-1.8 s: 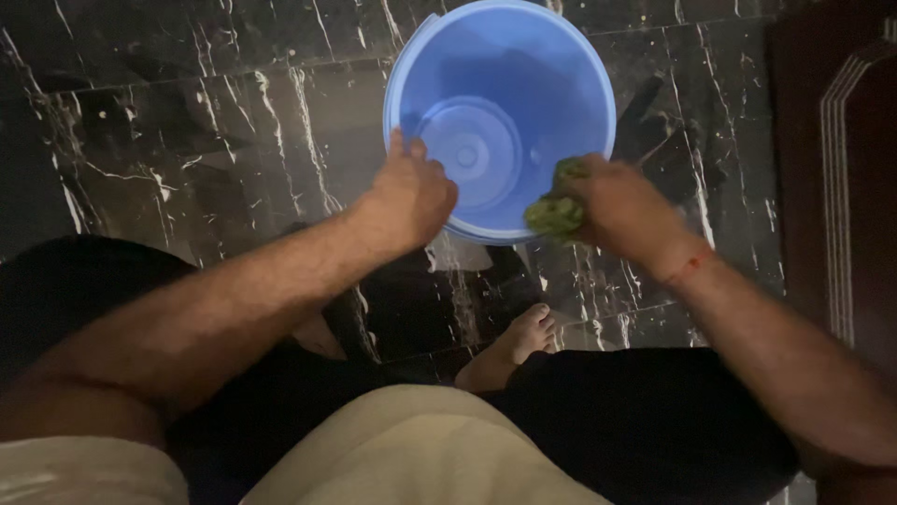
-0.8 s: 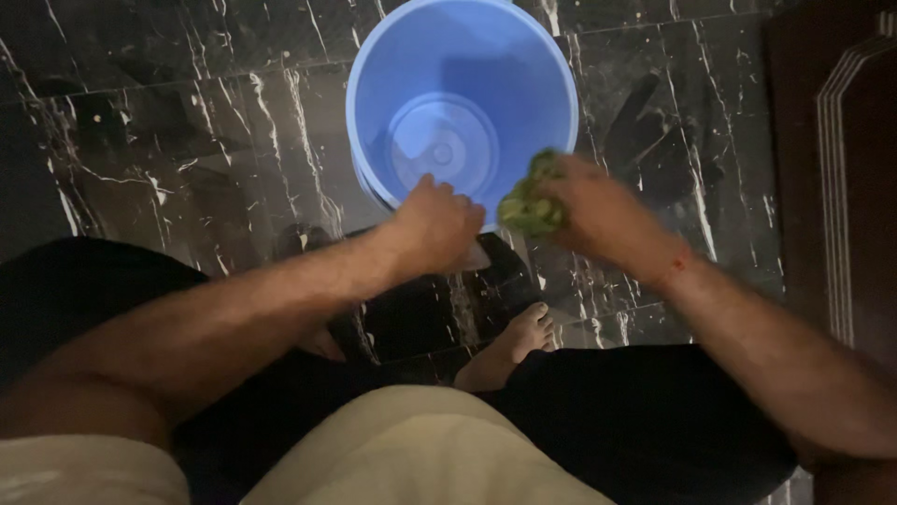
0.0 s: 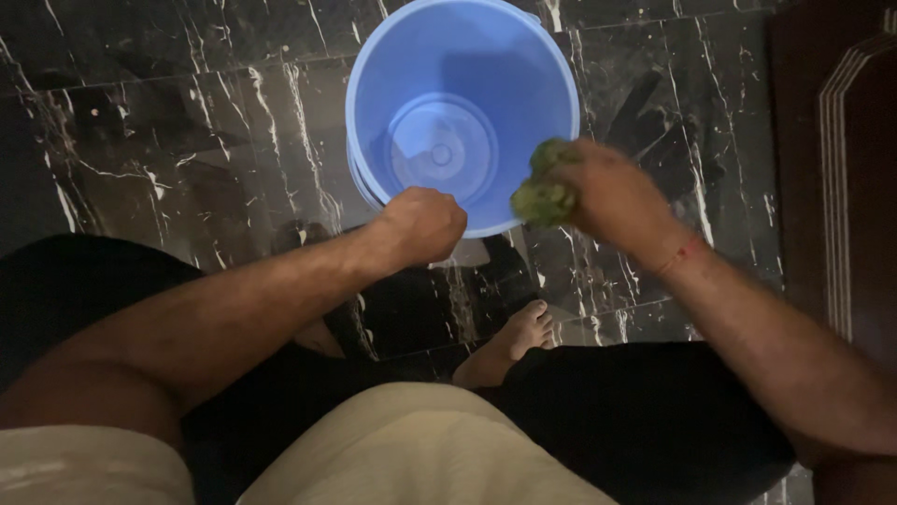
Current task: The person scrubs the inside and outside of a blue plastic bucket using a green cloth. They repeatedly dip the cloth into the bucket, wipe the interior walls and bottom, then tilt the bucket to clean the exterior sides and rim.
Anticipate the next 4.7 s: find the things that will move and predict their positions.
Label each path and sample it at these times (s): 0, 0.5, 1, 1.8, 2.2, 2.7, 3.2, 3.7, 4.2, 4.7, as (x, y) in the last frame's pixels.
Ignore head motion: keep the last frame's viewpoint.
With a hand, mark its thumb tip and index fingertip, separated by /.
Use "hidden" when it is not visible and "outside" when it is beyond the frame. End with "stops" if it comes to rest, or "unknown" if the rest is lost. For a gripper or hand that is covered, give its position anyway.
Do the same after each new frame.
green and yellow cloth: (547, 191) (547, 188) (503, 220) (537, 76) (565, 161) (556, 144) (551, 123) (520, 192) (494, 216) (494, 215)
right hand: (539, 227)/(530, 189) (552, 224)/(546, 187) (525, 242)/(510, 221) (533, 88)/(538, 25) (565, 149)/(582, 126) (556, 139)/(579, 106) (558, 123)/(568, 91) (519, 210)/(498, 179) (514, 246)/(488, 207) (515, 221)/(487, 208)

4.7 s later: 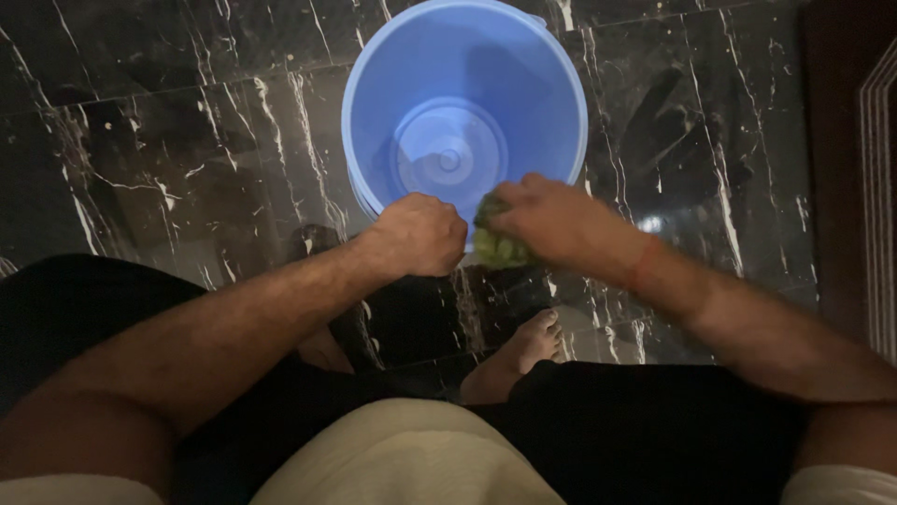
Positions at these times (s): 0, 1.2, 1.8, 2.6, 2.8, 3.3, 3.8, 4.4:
green and yellow cloth: (498, 236) (534, 199) (559, 172) (569, 127) (555, 181) (552, 192) (548, 177) (572, 140)
right hand: (520, 242)/(491, 228) (536, 225)/(531, 188) (567, 200)/(563, 131) (562, 154)/(581, 101) (557, 199)/(569, 157) (555, 207)/(571, 175) (562, 203)/(566, 158) (565, 183)/(577, 121)

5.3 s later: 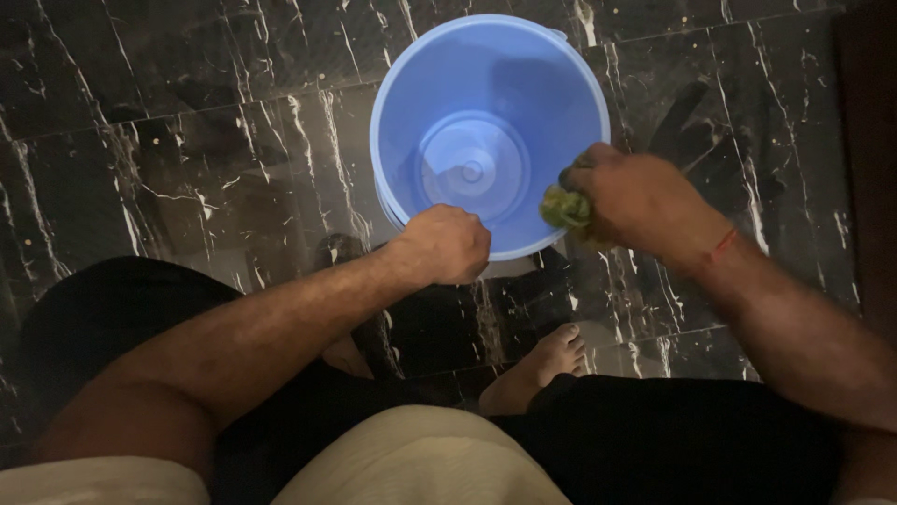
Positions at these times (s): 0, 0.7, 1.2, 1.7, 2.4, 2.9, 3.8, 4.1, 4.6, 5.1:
green and yellow cloth: (566, 206) (558, 215) (548, 232) (550, 225) (594, 133) (576, 56) (606, 118) (602, 141) (581, 175) (545, 211)
right hand: (587, 227)/(572, 185) (570, 235)/(556, 192) (556, 249)/(549, 212) (556, 245)/(553, 209) (588, 173)/(593, 115) (573, 94)/(589, 33) (594, 126)/(621, 88) (587, 148)/(626, 136) (578, 191)/(609, 195) (546, 222)/(569, 218)

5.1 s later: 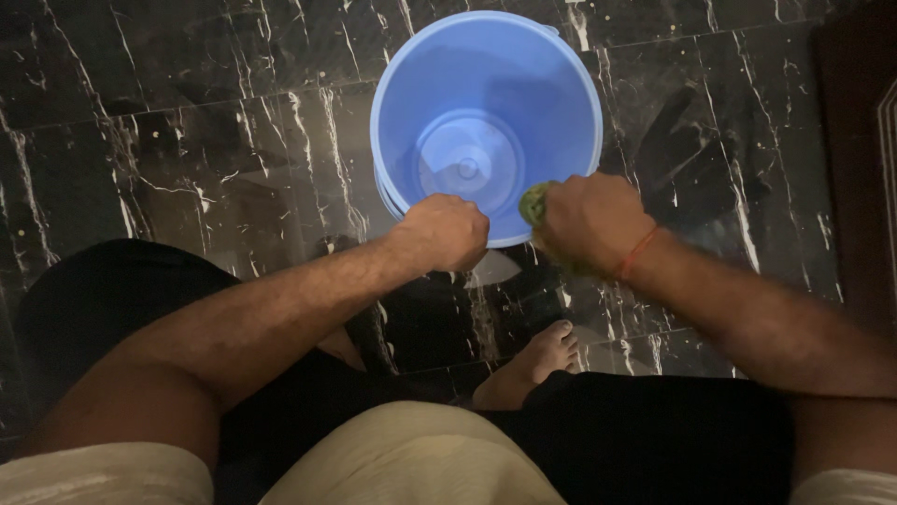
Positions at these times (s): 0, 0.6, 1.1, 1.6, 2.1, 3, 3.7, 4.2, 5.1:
blue plastic bucket: (485, 129) (481, 130) (497, 136) (516, 162) (513, 165) (512, 177) (530, 203) (531, 180) (616, 215)
green and yellow cloth: (542, 215) (565, 129) (574, 69) (435, 89) (408, 137) (568, 212) (530, 228) (536, 222) (563, 252)
left hand: (471, 239)/(454, 252) (471, 238)/(460, 246) (477, 249)/(470, 255) (490, 274)/(482, 273) (484, 278)/(477, 277) (460, 155)/(453, 142) (449, 194)/(455, 198) (451, 217)/(457, 226) (492, 292)/(493, 277)
right hand: (544, 225)/(565, 221) (559, 128)/(566, 110) (589, 121)/(594, 61) (449, 110)/(437, 100) (432, 146)/(416, 142) (588, 260)/(583, 187) (540, 249)/(530, 203) (552, 262)/(535, 204) (568, 257)/(559, 236)

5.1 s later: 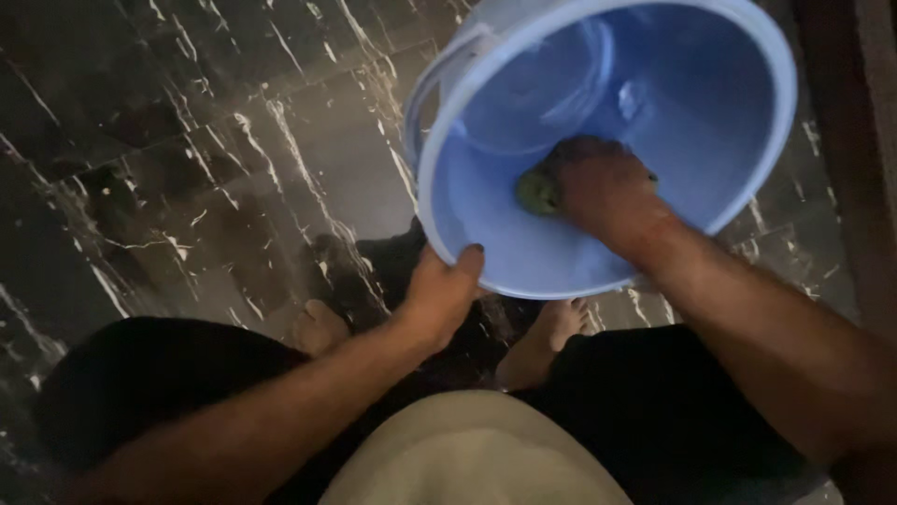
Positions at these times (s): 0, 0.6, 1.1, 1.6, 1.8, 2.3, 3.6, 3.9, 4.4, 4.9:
blue plastic bucket: (596, 136) (552, 146) (533, 134) (523, 136) (523, 140) (541, 142) (568, 152) (550, 141) (574, 170) (558, 164)
green and yellow cloth: (542, 189) (531, 215) (550, 206) (554, 206) (497, 261) (497, 258) (536, 94) (589, 64) (493, 177) (549, 87)
left hand: (473, 249)/(473, 230) (462, 254)/(465, 233) (450, 236)/(429, 186) (441, 237)/(405, 198) (446, 215)/(405, 164) (452, 228)/(419, 178) (488, 244)/(463, 206) (480, 235)/(445, 198) (500, 257)/(479, 216) (492, 247)/(472, 211)
right hand: (549, 194)/(536, 171) (546, 239)/(533, 215) (570, 239)/(554, 226) (568, 228)/(556, 203) (522, 288)/(482, 251) (516, 285)/(480, 248) (548, 79)/(537, 60) (627, 27)/(596, 22) (484, 171)/(471, 158) (559, 64)/(549, 54)

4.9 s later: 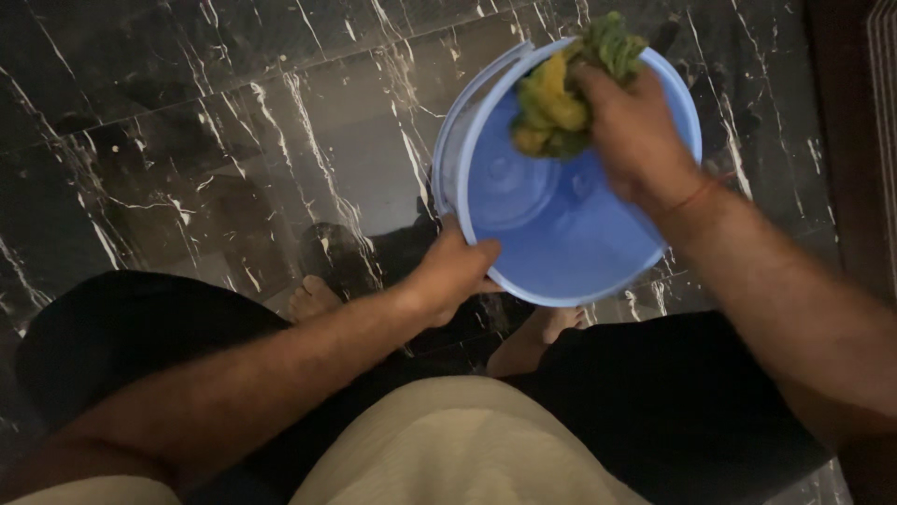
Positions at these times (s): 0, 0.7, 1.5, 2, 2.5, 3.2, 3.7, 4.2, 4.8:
blue plastic bucket: (569, 170) (564, 150) (613, 176) (612, 188) (608, 179) (573, 159) (519, 111) (486, 86) (462, 78)
green and yellow cloth: (568, 93) (592, 173) (556, 117) (502, 217) (539, 182) (522, 230) (565, 146) (512, 162) (618, 58)
left hand: (498, 245)/(480, 209) (481, 218)/(461, 180) (508, 255)/(493, 204) (513, 259)/(502, 216) (494, 263)/(487, 209) (484, 238)/(475, 202) (449, 195)/(450, 170) (423, 170)/(429, 161) (383, 148)/(392, 147)
right hand: (579, 71)/(569, 61) (598, 188)/(593, 174) (565, 120)/(562, 83) (496, 227)/(477, 202) (540, 190)/(549, 183) (546, 245)/(513, 226) (589, 162)/(583, 142) (549, 177)/(526, 149) (643, 54)/(641, 33)

